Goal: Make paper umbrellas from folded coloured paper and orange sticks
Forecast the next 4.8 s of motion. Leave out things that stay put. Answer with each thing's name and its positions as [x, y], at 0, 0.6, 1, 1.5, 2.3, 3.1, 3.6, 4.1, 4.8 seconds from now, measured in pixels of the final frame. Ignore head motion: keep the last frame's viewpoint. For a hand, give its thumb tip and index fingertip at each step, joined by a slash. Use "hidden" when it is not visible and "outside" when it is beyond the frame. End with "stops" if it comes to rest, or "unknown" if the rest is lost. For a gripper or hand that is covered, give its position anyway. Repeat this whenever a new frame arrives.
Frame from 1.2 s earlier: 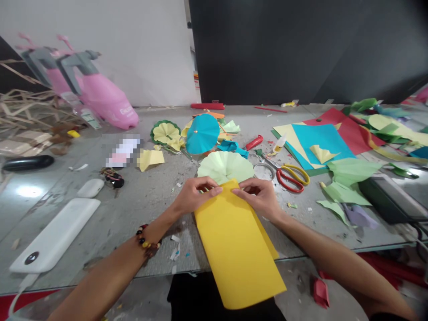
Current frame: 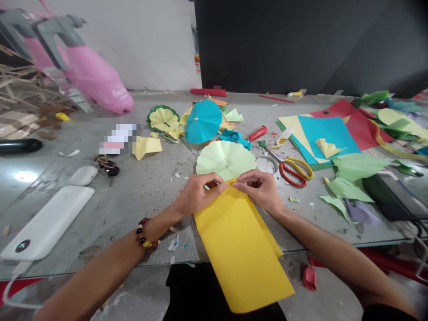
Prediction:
folded yellow paper sheet: [241, 248] [242, 247] [242, 247] [243, 246] [241, 222] [234, 213] stops
left hand: [226, 185]/[225, 189] [226, 185]/[225, 189] [226, 185]/[225, 189] [227, 186]/[224, 190] [221, 178]/[218, 163] [225, 178]/[220, 172] [225, 177]/[217, 167] stops
right hand: [233, 186]/[237, 183] [234, 185]/[235, 183] [234, 184]/[235, 183] [234, 184]/[234, 182] [253, 168]/[258, 161] [257, 166]/[260, 159] stops

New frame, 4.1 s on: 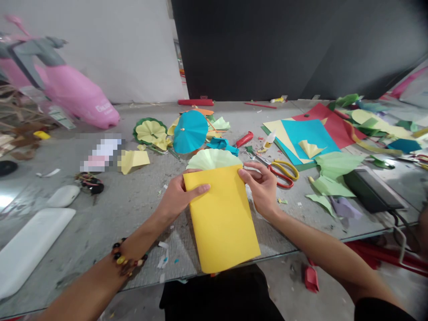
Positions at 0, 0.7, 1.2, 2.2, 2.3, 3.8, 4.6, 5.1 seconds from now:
folded yellow paper sheet: [222, 218] [222, 218] [222, 218] [222, 218] [222, 218] [230, 225] stops
left hand: [212, 185]/[203, 174] [211, 187]/[203, 174] [212, 187]/[204, 176] [212, 188]/[203, 175] [212, 188]/[203, 175] [207, 182]/[201, 191] stops
right hand: [241, 171]/[244, 166] [241, 171]/[244, 166] [242, 171]/[244, 166] [241, 172]/[244, 166] [241, 172]/[244, 166] [236, 175]/[240, 168] [234, 176]/[238, 170] [235, 175]/[237, 172]

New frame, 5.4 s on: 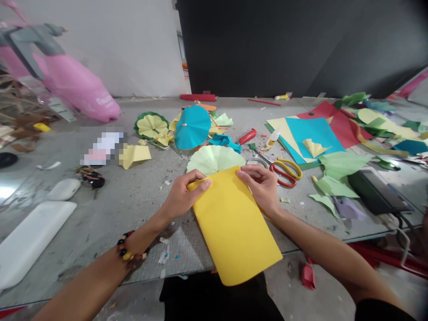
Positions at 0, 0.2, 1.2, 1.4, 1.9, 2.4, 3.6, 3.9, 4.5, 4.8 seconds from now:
folded yellow paper sheet: [235, 226] [234, 226] [235, 225] [235, 225] [234, 218] [230, 220] [225, 187] [223, 176] [221, 191] [215, 197]
left hand: [211, 182]/[204, 188] [211, 182]/[205, 187] [211, 181]/[206, 187] [211, 181]/[205, 188] [211, 180]/[199, 163] [204, 175]/[201, 166] [217, 187]/[215, 185] [197, 167]/[193, 178] [207, 178]/[208, 174] [196, 167]/[190, 181]
right hand: [238, 173]/[240, 170] [239, 173]/[240, 171] [239, 172]/[241, 170] [239, 171]/[241, 170] [246, 168]/[249, 165] [250, 168]/[252, 170] [259, 160]/[264, 165] [262, 157]/[267, 163] [253, 161]/[257, 165] [247, 163]/[253, 167]

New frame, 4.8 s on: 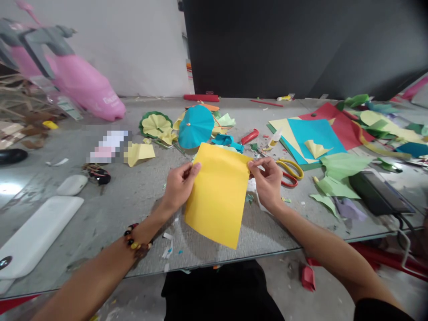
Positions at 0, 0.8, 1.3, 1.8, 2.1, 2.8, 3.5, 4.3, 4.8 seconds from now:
folded yellow paper sheet: [218, 194] [212, 198] [209, 202] [223, 182] [223, 189] [225, 192] [228, 211] [226, 217] [226, 218]
left hand: [200, 165]/[193, 179] [192, 160]/[183, 178] [190, 159]/[190, 160] [200, 178]/[212, 173] [213, 196]/[220, 186] [212, 184]/[204, 193] [199, 182]/[191, 198] [217, 185]/[219, 185] [219, 185]/[219, 186]
right hand: [250, 162]/[255, 166] [242, 168]/[248, 170] [239, 170]/[245, 172] [251, 162]/[256, 165] [252, 161]/[258, 164] [238, 171]/[234, 167] [227, 182]/[224, 185] [226, 187]/[222, 186] [226, 187]/[223, 184]

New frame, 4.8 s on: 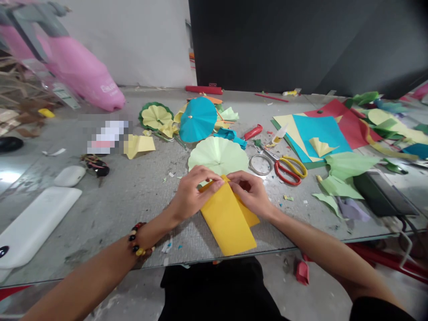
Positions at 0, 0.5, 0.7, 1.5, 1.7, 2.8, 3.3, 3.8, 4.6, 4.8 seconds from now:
folded yellow paper sheet: [227, 215] [230, 214] [230, 217] [232, 199] [232, 198] [231, 211] [233, 213] stops
left hand: [221, 181]/[221, 181] [220, 181]/[217, 181] [221, 183]/[218, 181] [212, 173]/[205, 186] [213, 174]/[207, 182] [215, 184]/[214, 186] stops
right hand: [228, 183]/[224, 180] [232, 179]/[226, 179] [226, 185]/[223, 179] [241, 172]/[239, 172] [239, 172]/[238, 173] [234, 177]/[231, 173] [235, 178]/[233, 178] stops

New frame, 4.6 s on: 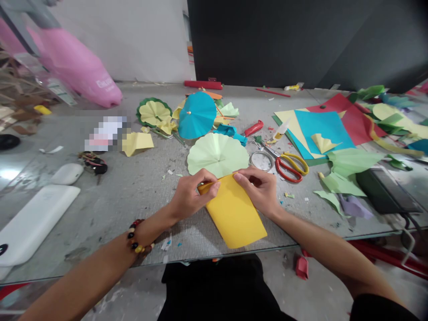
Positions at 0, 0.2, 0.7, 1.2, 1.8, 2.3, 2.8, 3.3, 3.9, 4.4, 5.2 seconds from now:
folded yellow paper sheet: [235, 211] [235, 211] [235, 211] [237, 203] [232, 199] [234, 195] [241, 201] [241, 201] [227, 195] [225, 193] [239, 198]
left hand: [217, 184]/[215, 185] [216, 184]/[215, 186] [217, 184]/[215, 184] [216, 175]/[210, 176] [216, 175]/[210, 180] [214, 170]/[204, 162] [217, 179]/[208, 181] [218, 180]/[209, 183] [211, 165]/[204, 162] [210, 163]/[200, 154] [211, 173]/[209, 172]
right hand: [235, 175]/[232, 176] [235, 176]/[233, 176] [236, 175]/[234, 176] [244, 168]/[242, 171] [244, 169]/[243, 171] [250, 164]/[248, 166] [245, 167]/[243, 169] stops

